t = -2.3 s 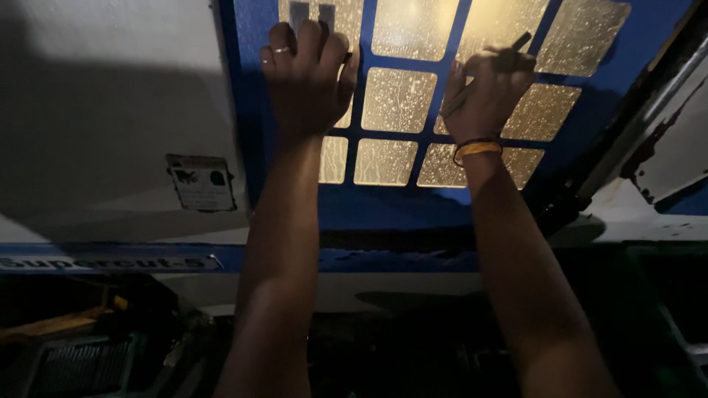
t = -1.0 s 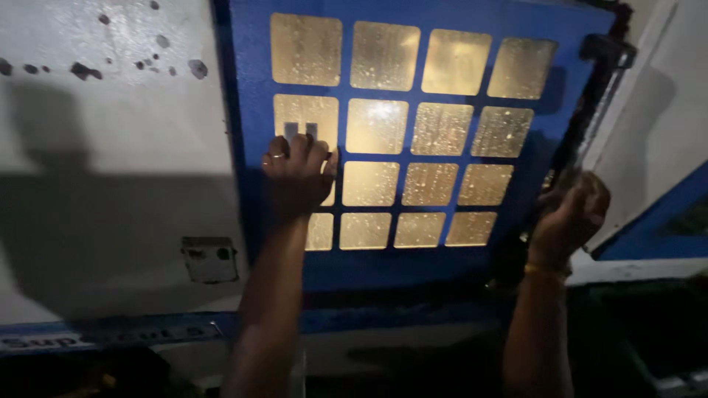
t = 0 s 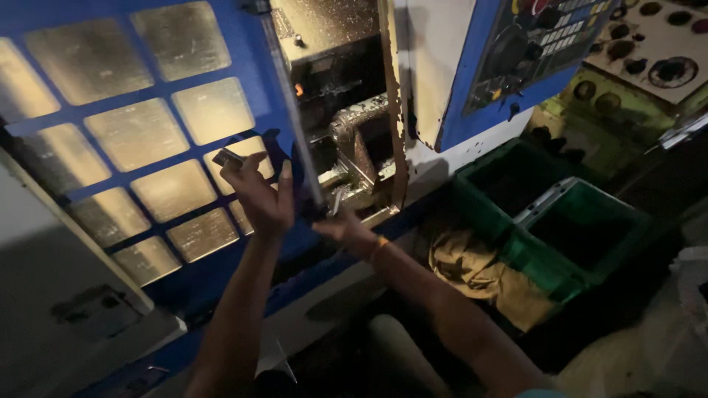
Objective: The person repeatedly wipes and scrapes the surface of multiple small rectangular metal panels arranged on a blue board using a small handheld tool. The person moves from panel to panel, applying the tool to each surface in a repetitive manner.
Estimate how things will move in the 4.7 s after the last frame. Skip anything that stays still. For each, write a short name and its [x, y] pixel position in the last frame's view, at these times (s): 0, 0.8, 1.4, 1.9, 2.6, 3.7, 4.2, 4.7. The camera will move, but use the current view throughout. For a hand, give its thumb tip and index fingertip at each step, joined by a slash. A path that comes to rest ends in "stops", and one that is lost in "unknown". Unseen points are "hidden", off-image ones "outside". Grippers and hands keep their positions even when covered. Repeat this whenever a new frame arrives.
blue sliding door with window grid: [116, 179] outside outside outside outside [210, 145] [241, 147] [207, 148]
flat slotted metal gauge: [230, 160] [30, 239] [14, 242] [14, 244] [3, 248] [339, 113] [363, 113] [336, 230]
short metal rod: [335, 206] [221, 211] [213, 182] [203, 190] [177, 186] hidden hidden hidden
short metal rod: hidden hidden [138, 172] [148, 177] [163, 159] [514, 105] [445, 144] [367, 206]
left hand: [284, 169]/[257, 154] [89, 227]/[78, 221] [88, 220]/[60, 223] [96, 223]/[63, 221] [102, 230]/[39, 225] [390, 130]/[360, 108] [417, 129]/[381, 107] [341, 239]/[335, 220]
right hand: [311, 224]/[312, 204] [207, 196]/[206, 204] [240, 156]/[213, 168] [203, 165]/[180, 173] [208, 184]/[201, 151] [479, 118]/[514, 95] [436, 166]/[453, 141] [355, 246]/[350, 218]

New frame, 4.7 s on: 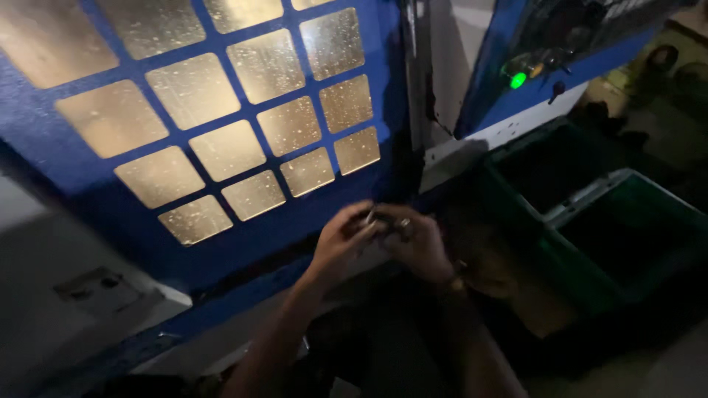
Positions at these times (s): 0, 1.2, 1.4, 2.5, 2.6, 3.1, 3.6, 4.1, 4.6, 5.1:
flat slotted metal gauge: [366, 219] [308, 309] [292, 312] [296, 284] [299, 285] [310, 283] [311, 286] [318, 286] [298, 288] [313, 295]
short metal rod: [398, 226] [302, 315] [283, 316] [268, 299] [274, 298] [276, 304] [280, 305] [280, 312] [290, 303] [328, 294]
left hand: [369, 230]/[367, 207] [288, 311]/[297, 297] [285, 304]/[306, 299] [283, 264]/[296, 271] [286, 265]/[299, 272] [295, 260]/[308, 273] [295, 268]/[303, 283] [297, 265]/[306, 280] [282, 265]/[290, 283] [310, 285]/[314, 271]
right hand: [383, 242]/[383, 210] [312, 328]/[305, 295] [309, 326]/[302, 298] [313, 289]/[304, 279] [316, 288]/[305, 279] [315, 287]/[310, 285] [317, 282]/[323, 294] [311, 299]/[322, 300] [310, 272]/[330, 275] [357, 256]/[363, 257]

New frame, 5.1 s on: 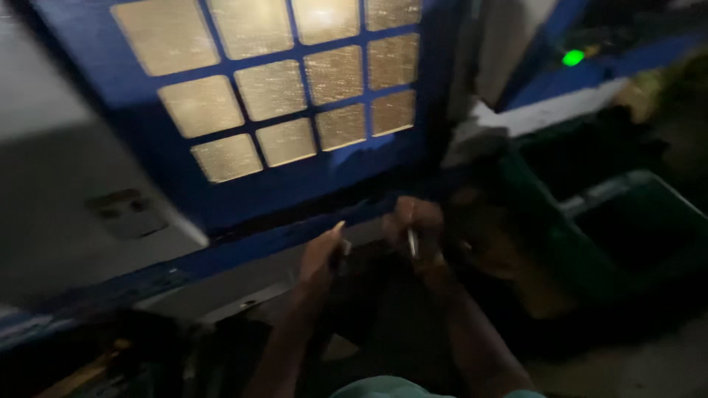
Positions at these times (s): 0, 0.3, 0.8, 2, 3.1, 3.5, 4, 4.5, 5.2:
flat slotted metal gauge: [344, 252] [357, 265] [343, 265] [449, 280] [545, 321] [508, 301] [546, 243] [370, 172] [134, 1]
short metal rod: [413, 240] [501, 195] [666, 148] hidden hidden hidden hidden hidden hidden
left hand: [342, 241]/[346, 229] [352, 239]/[358, 257] [327, 253]/[334, 261] [434, 261]/[444, 271] [541, 301]/[549, 312] [485, 281]/[513, 297] [507, 233]/[557, 244] [380, 190]/[380, 170] [166, 17]/outside
right hand: [401, 216]/[407, 217] [497, 202]/[492, 199] [655, 159]/[665, 157] outside [676, 232]/[679, 235] [646, 281]/[646, 273] [614, 274]/[617, 266] [672, 168]/[679, 169] [406, 68]/[414, 86]

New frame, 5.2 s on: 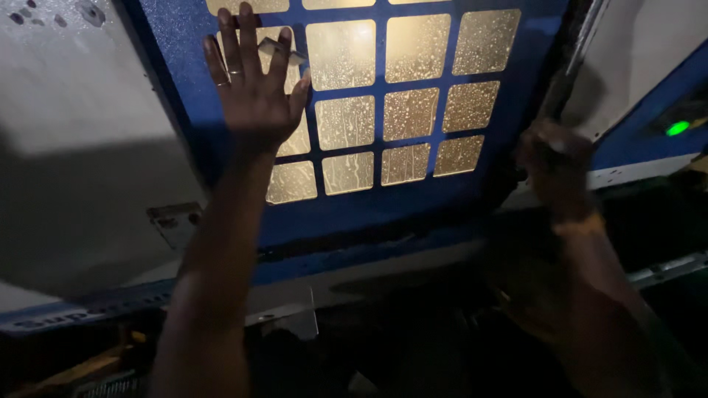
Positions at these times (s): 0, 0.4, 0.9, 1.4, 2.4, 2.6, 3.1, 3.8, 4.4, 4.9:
flat slotted metal gauge: [281, 52] [279, 55] [295, 58] [297, 56] [273, 56] [273, 52] [273, 56] stops
short metal rod: hidden [426, 1] [380, 76] [383, 77] [372, 74] [371, 73] [372, 75] [378, 79] stops
left hand: [304, 67]/[280, 18] [301, 68]/[282, 26] [306, 69]/[293, 52] [309, 60]/[288, 47] [290, 58]/[266, 52] [291, 60]/[268, 67] [295, 68]/[272, 72] [292, 66]/[271, 68] stops
right hand: [527, 135]/[532, 154] [408, 21]/outside [369, 50]/[400, 68] [381, 50]/[404, 67] [370, 45]/[394, 66] [370, 46]/[393, 61] [371, 48]/[393, 62] [378, 52]/[397, 63] stops

